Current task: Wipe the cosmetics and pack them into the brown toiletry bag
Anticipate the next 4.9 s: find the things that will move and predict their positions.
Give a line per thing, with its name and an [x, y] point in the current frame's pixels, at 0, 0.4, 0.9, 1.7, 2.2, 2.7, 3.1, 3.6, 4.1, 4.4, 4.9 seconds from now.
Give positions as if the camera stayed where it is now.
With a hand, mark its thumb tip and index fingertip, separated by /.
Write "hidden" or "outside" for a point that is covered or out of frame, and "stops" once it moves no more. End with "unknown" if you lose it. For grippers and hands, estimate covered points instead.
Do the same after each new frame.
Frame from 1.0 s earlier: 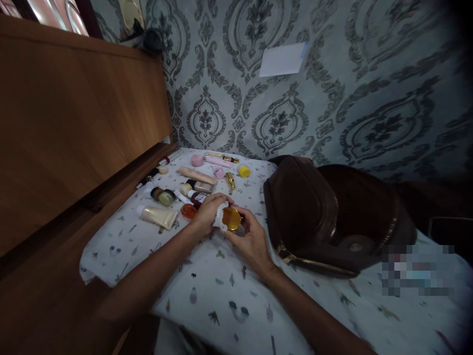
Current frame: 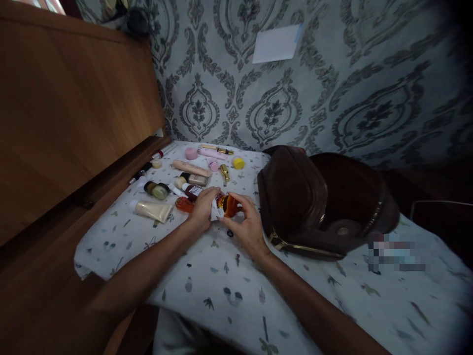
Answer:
red jar with gold lid: [228, 205] [224, 205] [236, 199] [229, 207] [227, 204] [228, 206] [230, 210] [232, 204] [292, 195] [422, 154] [351, 158]
white wipe: [217, 210] [213, 211] [229, 212] [220, 197] [214, 202] [217, 204] [219, 211] [219, 213] [226, 214] [233, 218] [235, 219]
left hand: [223, 187]/[218, 193] [222, 188]/[220, 196] [236, 191]/[232, 187] [235, 193]/[233, 196] [223, 184]/[222, 193] [220, 182]/[226, 193] [226, 184]/[231, 196] [222, 183]/[230, 190] [229, 192]/[234, 202] [235, 200]/[243, 213] [237, 201]/[244, 216]
right hand: [220, 214]/[226, 194] [220, 214]/[227, 194] [231, 205]/[240, 191] [222, 217]/[227, 195] [226, 208]/[228, 198] [228, 208]/[231, 197] [223, 211]/[224, 199] [229, 205]/[232, 192] [265, 202]/[280, 178] [373, 154]/[382, 144] [330, 168]/[337, 161]

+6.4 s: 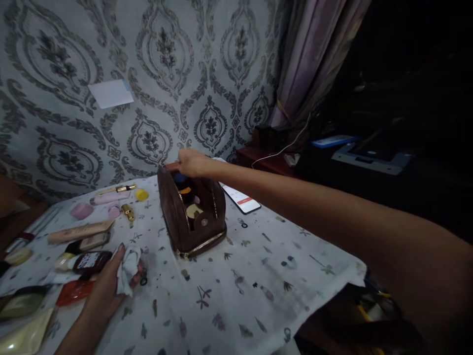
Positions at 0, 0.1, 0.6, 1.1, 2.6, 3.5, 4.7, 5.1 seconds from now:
white wipe: [129, 270] [128, 272] [133, 275] [129, 273] [130, 270] [110, 267] [112, 271] [119, 277]
small yellow and pink jar: [141, 194] [141, 194] [141, 194] [141, 194] [121, 210] [119, 208] [126, 256] [129, 250]
left hand: [132, 244]/[135, 260] [133, 243]/[136, 259] [136, 248]/[143, 256] [135, 251]/[142, 262] [133, 254]/[139, 268] [105, 243]/[120, 254] [95, 246]/[114, 240] [98, 244]/[121, 239]
right hand: [179, 172]/[178, 171] [180, 162]/[177, 164] [137, 240]/[137, 245] [116, 227]/[119, 222] [113, 217]/[111, 209] [103, 208]/[109, 203] [112, 273]/[113, 249] [105, 269]/[123, 243]

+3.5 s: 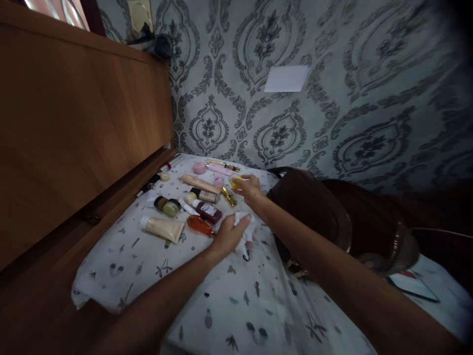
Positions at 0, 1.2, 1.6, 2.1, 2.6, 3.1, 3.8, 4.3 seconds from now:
white wipe: [244, 233] [243, 237] [249, 247] [246, 252] [262, 251] [263, 248] [258, 248] [258, 248]
small yellow and pink jar: [236, 183] [250, 232] [258, 230] [255, 235] [429, 205] [394, 185] [355, 194] [335, 198]
left hand: [253, 214]/[250, 227] [242, 210]/[246, 212] [246, 210]/[255, 216] [254, 216]/[254, 230] [269, 222]/[262, 246] [273, 226]/[262, 243] [269, 225]/[257, 241] [267, 224]/[257, 239]
right hand: [234, 178]/[237, 176] [249, 240]/[253, 221] [252, 236]/[266, 223] [253, 245]/[258, 225] [446, 224]/outside [407, 194]/[405, 180] unknown

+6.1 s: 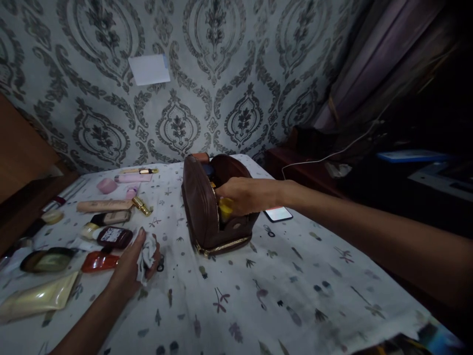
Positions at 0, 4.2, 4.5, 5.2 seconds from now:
dark red bottle with white cap: [112, 237] [112, 237] [112, 237] [110, 227]

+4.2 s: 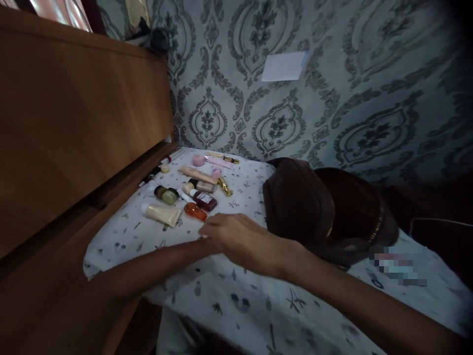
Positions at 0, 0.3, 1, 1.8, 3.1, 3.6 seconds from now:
white wipe: hidden hidden [249, 233] [222, 203] [243, 233] [244, 236]
dark red bottle with white cap: [202, 199] [202, 199] [211, 192] [236, 209] [303, 209] [328, 174]

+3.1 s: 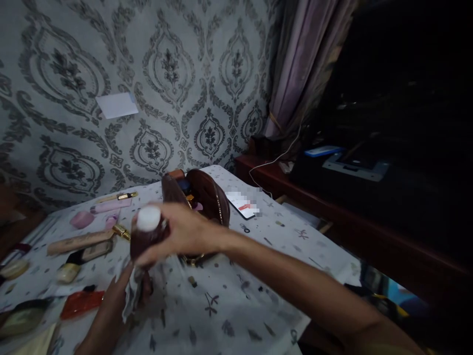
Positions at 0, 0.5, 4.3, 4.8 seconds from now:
dark red bottle with white cap: [149, 237] [187, 179] hidden hidden
right hand: [138, 263]/[139, 230] [190, 187]/[186, 173] [207, 206]/[198, 207] [210, 197]/[204, 199]

